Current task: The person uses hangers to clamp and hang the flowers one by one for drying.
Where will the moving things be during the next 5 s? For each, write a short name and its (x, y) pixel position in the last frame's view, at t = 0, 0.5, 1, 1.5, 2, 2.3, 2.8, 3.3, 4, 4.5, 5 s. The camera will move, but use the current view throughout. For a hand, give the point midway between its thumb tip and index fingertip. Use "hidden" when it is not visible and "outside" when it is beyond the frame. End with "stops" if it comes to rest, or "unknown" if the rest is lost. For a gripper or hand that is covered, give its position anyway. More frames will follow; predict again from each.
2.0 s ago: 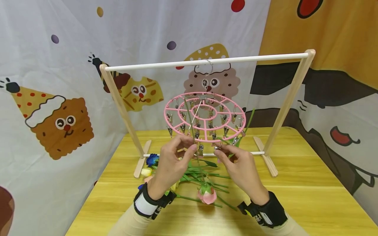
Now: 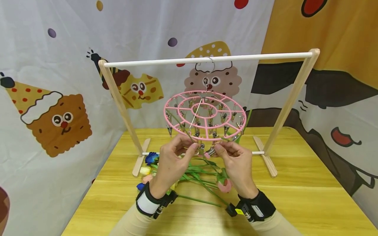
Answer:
pink rose: (201, 155) (203, 154) (203, 155) (207, 155) (210, 156) (213, 154) (222, 152) (229, 150) (239, 145) (240, 142) (239, 140)
left hand: (199, 145) (201, 148) (202, 148) (204, 152) (202, 155) (199, 156) (195, 161) (193, 170) (194, 176) (197, 181) (200, 183)
right hand: (218, 146) (217, 146) (217, 147) (220, 148) (222, 149) (226, 149) (232, 146) (239, 143) (246, 136) (248, 132) (247, 126)

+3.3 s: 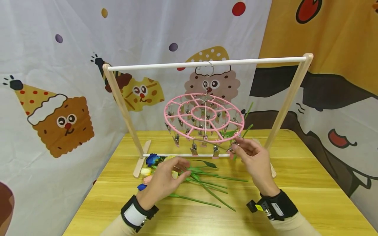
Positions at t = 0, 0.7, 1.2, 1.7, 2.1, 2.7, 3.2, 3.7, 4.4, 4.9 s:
pink rose: (228, 150) (239, 146) (241, 143) (239, 141) (237, 139) (239, 128) (239, 128) (236, 128) (238, 130) (238, 130)
left hand: (192, 170) (193, 176) (196, 181) (200, 184) (201, 185) (207, 185) (207, 189) (199, 190) (193, 197) (192, 201)
right hand: (237, 143) (244, 137) (246, 133) (245, 127) (243, 126) (245, 124) (245, 126) (245, 132) (241, 152) (237, 155)

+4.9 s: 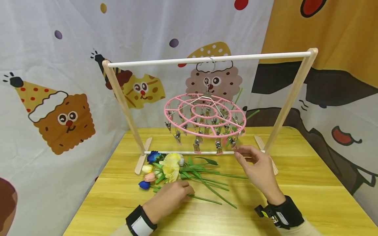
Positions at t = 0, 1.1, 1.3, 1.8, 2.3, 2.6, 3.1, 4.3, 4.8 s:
dark blue tulip: (181, 194) (184, 187) (186, 181) (184, 166) (186, 163) (191, 163) (201, 160) (209, 158) (211, 158)
left hand: (193, 198) (193, 189) (194, 183) (190, 166) (187, 156) (191, 151) (199, 150) (206, 152) (206, 157)
right hand: (238, 153) (231, 146) (231, 144) (228, 145) (224, 146) (223, 147) (223, 148) stops

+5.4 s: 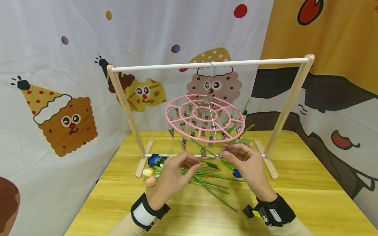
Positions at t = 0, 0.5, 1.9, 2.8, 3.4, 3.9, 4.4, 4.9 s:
dark blue tulip: (219, 159) (231, 157) (245, 142) (245, 136) (231, 146) stops
light blue tulip: (210, 176) (210, 176) (211, 175) (209, 174) (197, 167) (190, 158) (184, 159) (181, 157)
left hand: (202, 165) (199, 170) (197, 182) (199, 177) (199, 169) (192, 159) (186, 160) (182, 156)
right hand: (228, 151) (233, 148) (245, 137) (251, 141) (246, 153) (238, 158) (234, 160) (229, 162)

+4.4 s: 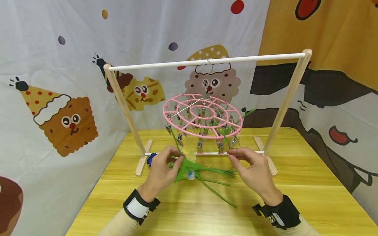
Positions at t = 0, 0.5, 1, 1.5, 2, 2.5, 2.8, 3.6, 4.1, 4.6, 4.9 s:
light blue tulip: (182, 157) (180, 156) (180, 155) (186, 156) (191, 160) (194, 160) (196, 158) (203, 154) (205, 153) (208, 154) (212, 153)
left hand: (184, 158) (180, 154) (181, 153) (185, 153) (189, 154) (191, 154) (193, 155) (201, 154) (205, 153) (205, 156) (203, 160)
right hand: (232, 158) (227, 160) (221, 155) (217, 152) (217, 148) (216, 149) (218, 148) (217, 146) (217, 146) (220, 147) (222, 146)

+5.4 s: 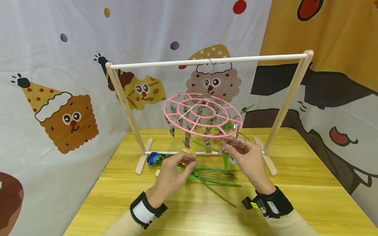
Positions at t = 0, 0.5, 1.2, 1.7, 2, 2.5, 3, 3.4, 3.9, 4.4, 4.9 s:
light blue tulip: (220, 150) (227, 148) (238, 142) stops
yellow tulip: (196, 179) (196, 179) (196, 179) (196, 179) (196, 179) (197, 177) (196, 175) (191, 170) (188, 166) (188, 162) (192, 162)
left hand: (198, 163) (195, 167) (194, 172) (205, 180) (207, 181) (205, 179) (202, 175) (196, 170) (192, 167) (192, 163) (193, 158)
right hand: (228, 143) (234, 139) (241, 133) (243, 130) (244, 129) (249, 134) (247, 146) (243, 146) (236, 147) (232, 146) (230, 144)

